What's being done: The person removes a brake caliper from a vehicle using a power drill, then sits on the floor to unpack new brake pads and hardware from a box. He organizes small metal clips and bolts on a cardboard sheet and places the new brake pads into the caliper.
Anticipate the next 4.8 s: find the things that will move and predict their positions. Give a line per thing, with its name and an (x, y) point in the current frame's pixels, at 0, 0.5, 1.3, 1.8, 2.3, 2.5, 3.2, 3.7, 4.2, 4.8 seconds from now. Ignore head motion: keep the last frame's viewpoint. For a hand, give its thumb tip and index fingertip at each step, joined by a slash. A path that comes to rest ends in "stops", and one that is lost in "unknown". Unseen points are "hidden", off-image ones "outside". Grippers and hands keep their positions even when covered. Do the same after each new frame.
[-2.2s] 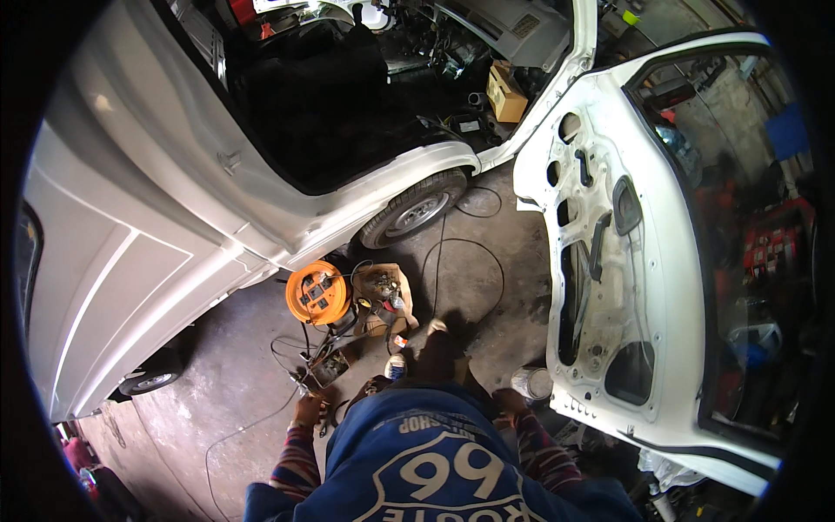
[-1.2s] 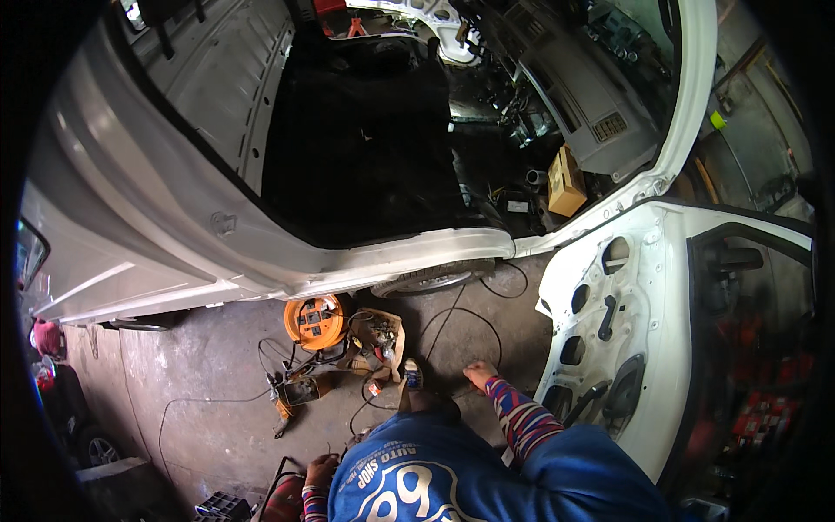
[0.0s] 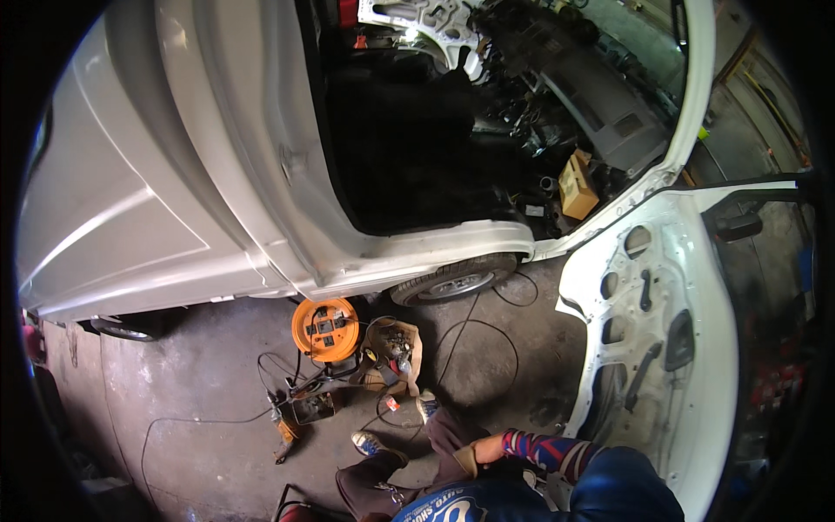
putty knife with yellow and black handle: hidden (370, 360) (370, 360) (382, 360) (438, 355) stops
roll of red tape: hidden hidden (378, 364) (378, 364) (378, 364) (381, 364) (364, 397) (371, 405) stops
left hand: (393, 502)/(391, 493) (361, 422)/(354, 412) (367, 423)/(362, 416) (372, 404)/(370, 401) (383, 378)/(383, 376) (384, 373)/(382, 371) (370, 404)/(366, 402) (395, 374)/(387, 373) (400, 381)/(393, 379) (404, 390)/(403, 387)
right hand: (472, 467)/(465, 469) (372, 387)/(367, 378) (388, 354)/(389, 354) (377, 358)/(380, 351) (441, 355)/(445, 347) (443, 364)/(450, 354) (406, 351)/(404, 346) (415, 368)/(414, 366) (406, 354)/(406, 352) (401, 349)/(399, 345)

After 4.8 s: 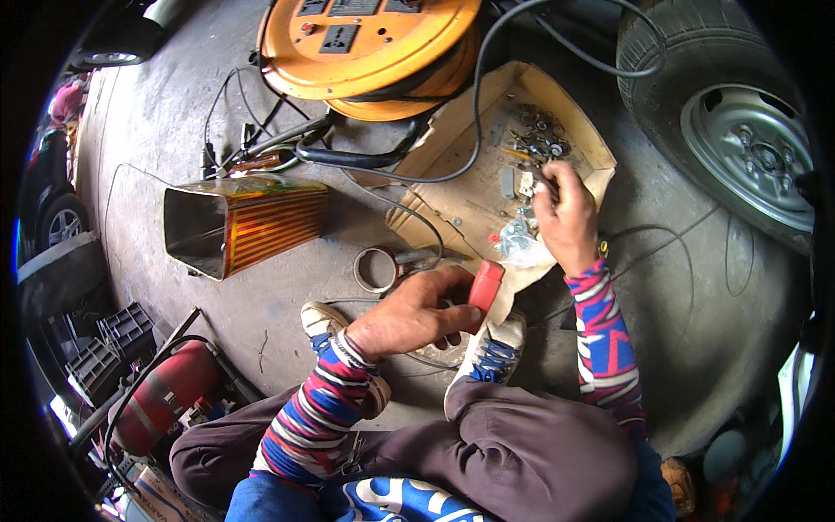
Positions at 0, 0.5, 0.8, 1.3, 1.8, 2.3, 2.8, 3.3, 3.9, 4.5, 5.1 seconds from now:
red rectangular block: (484, 290) (566, 298) (616, 314) hidden hidden hidden hidden (605, 314) stops
orange and white packet: (422, 312) (422, 312) (422, 312) (384, 321) (164, 247) (245, 213) (205, 209) stops
small clear plastic bag of parts: (518, 241) (518, 241) (518, 241) (518, 241) (518, 241) (518, 241) (518, 241) (518, 241) (495, 243) (456, 246) hidden
shiny metal clip: (541, 189) (537, 219) (537, 219) hidden hidden hidden hidden hidden hidden hidden (537, 209)
left hand: (478, 316)/(481, 293) (538, 344)/(531, 316) (455, 342)/(436, 311) (390, 357)/(376, 307) (196, 230)/(177, 216) (256, 215)/(257, 193) (213, 226)/(206, 221) (515, 271)/(502, 242) (480, 242)/(487, 240) (479, 257)/(480, 244) (215, 227)/(215, 210)
right hand: (543, 187)/(546, 174) (550, 301)/(551, 288) (604, 308)/(615, 307) (612, 292)/(642, 282) (589, 289)/(624, 270) (587, 296)/(626, 277) (579, 266)/(596, 246) (551, 233)/(552, 219) (530, 233)/(525, 221) (488, 258)/(483, 246) (537, 223)/(545, 192)

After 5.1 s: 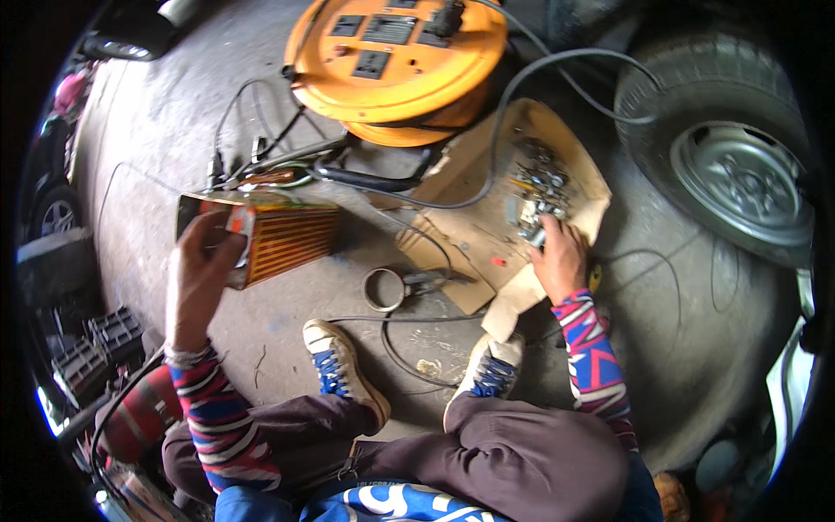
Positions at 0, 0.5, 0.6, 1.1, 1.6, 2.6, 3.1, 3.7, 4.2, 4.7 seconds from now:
shiny metal clip: (538, 235) (549, 245) (553, 252) (623, 296) (642, 337) (647, 326) (650, 320) stops
small flat grey metal plate: (511, 210) (511, 210) (511, 210) (511, 210) (511, 210) (631, 304) (634, 324) stops
large handful of bolts and clips: (539, 180) (539, 180) (539, 180) (539, 180) (539, 180) (539, 180) (548, 197) (537, 216) (520, 219) (527, 220)
left hand: (233, 236)/(232, 219) (458, 273)/(464, 251) (497, 278)/(496, 255) (503, 307)/(500, 290) (490, 254)/(492, 238) (507, 175)/(509, 163) (529, 210)/(546, 192) (523, 201)/(539, 184) (496, 224)/(500, 194) (502, 218)/(510, 171)
right hand: (536, 248)/(544, 219) (560, 249)/(541, 239) (566, 255)/(543, 249) (628, 297)/(619, 292) (634, 341)/(643, 338) (637, 310)/(639, 304) (568, 204)/(574, 180) (556, 216)/(549, 190) (532, 256)/(555, 189) (534, 260)/(560, 196)

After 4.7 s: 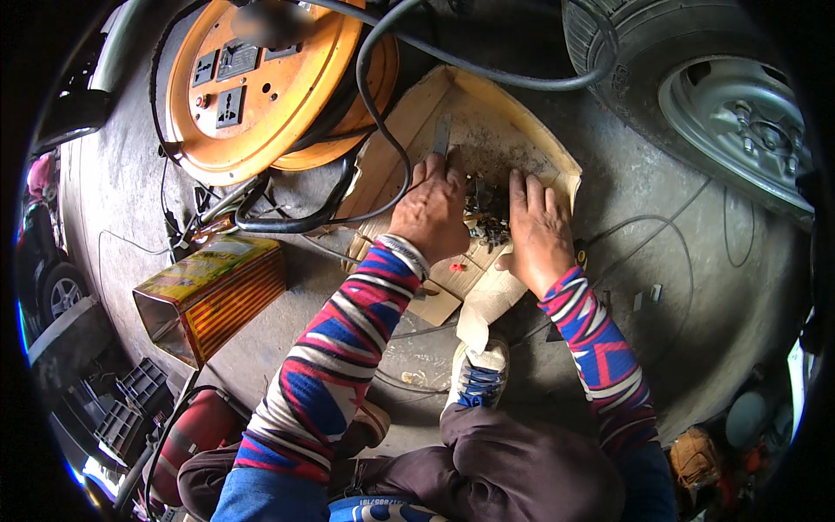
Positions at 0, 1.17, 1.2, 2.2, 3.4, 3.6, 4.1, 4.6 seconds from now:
large handful of bolts and clips: (487, 209) (483, 235) (484, 241) (356, 321) hidden hidden hidden hidden
small red plastic piece: (457, 268) (457, 268) (457, 268) (457, 268) (457, 268) (457, 268) (436, 265) (415, 262)
left hand: (454, 214)/(453, 157) (477, 235)/(486, 217) (468, 226)/(486, 216) (357, 254)/(383, 258) (195, 287)/(203, 277) (138, 297)/(142, 287) (465, 272)/(454, 258) (414, 255)/(405, 250)
right hand: (505, 251)/(521, 172) (499, 252)/(481, 218) (498, 253)/(480, 222) (373, 355)/(346, 316) (517, 229)/(516, 199) (506, 240)/(506, 220) (490, 233)/(496, 202) (499, 210)/(500, 189)

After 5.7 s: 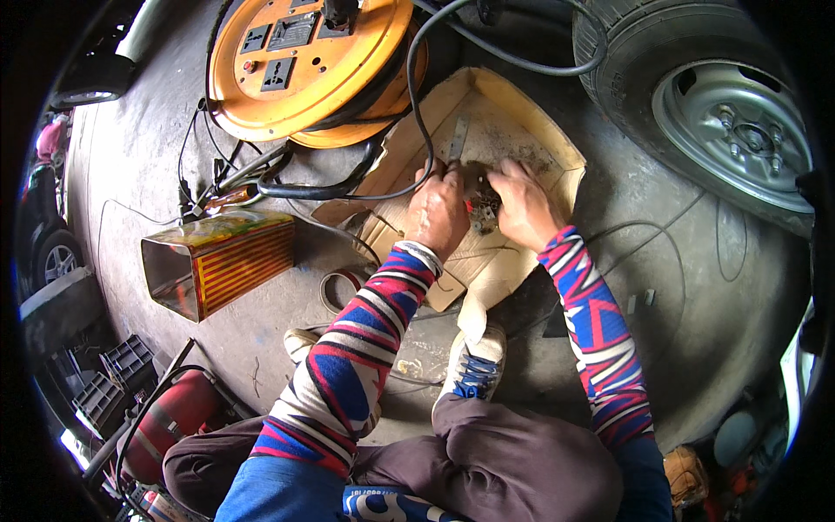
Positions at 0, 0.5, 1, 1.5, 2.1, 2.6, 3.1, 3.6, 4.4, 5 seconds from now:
small handful of nuts and washers: (484, 206) (496, 208) (497, 219) (459, 258) (328, 301) hidden hidden hidden hidden hidden
left hand: (455, 198)/(457, 164) (475, 215)/(484, 190) (488, 230)/(487, 207) (463, 226)/(486, 249) (342, 234)/(355, 278) (158, 250)/(172, 233) (458, 241)/(457, 223) (477, 228)/(485, 216) (448, 255)/(454, 257) (487, 235)/(488, 219)
right hand: (509, 198)/(490, 169) (508, 215)/(508, 188) (499, 229)/(497, 211) (463, 277)/(460, 259) (509, 236)/(504, 210) (507, 229)/(502, 215) (508, 228)/(507, 222) (518, 213)/(511, 206) (512, 227)/(508, 224) (516, 221)/(512, 208)

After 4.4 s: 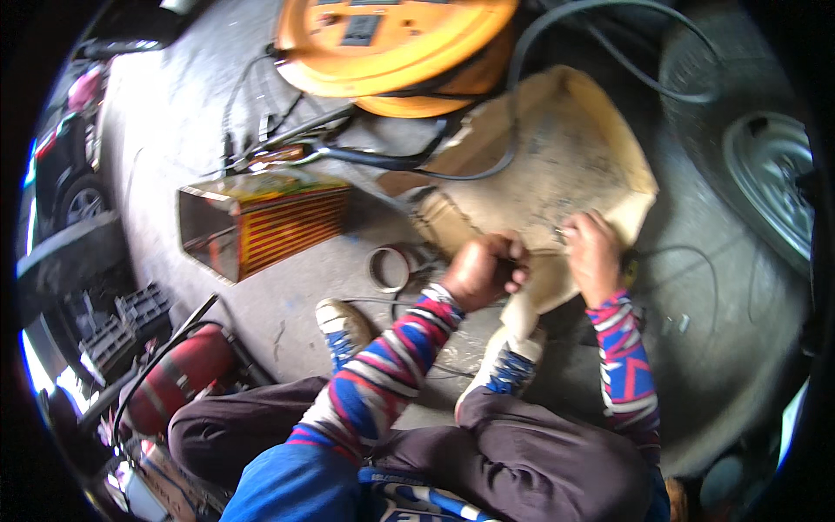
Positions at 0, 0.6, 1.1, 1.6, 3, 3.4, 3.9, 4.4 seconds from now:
left hand: (510, 248)/(514, 251) (547, 233)/(550, 218) (523, 228)/(516, 214) (558, 241)/(553, 232) (583, 263)/(583, 246) (563, 207)/(552, 197) (534, 214)/(527, 212) (502, 232)/(527, 238)
right hand: (572, 230)/(569, 226) (576, 224)/(575, 211) (568, 222)/(572, 216) (587, 220)/(593, 223) (591, 222)/(579, 229) (579, 209)/(573, 190) (564, 209)/(566, 203) (489, 290)/(497, 265)

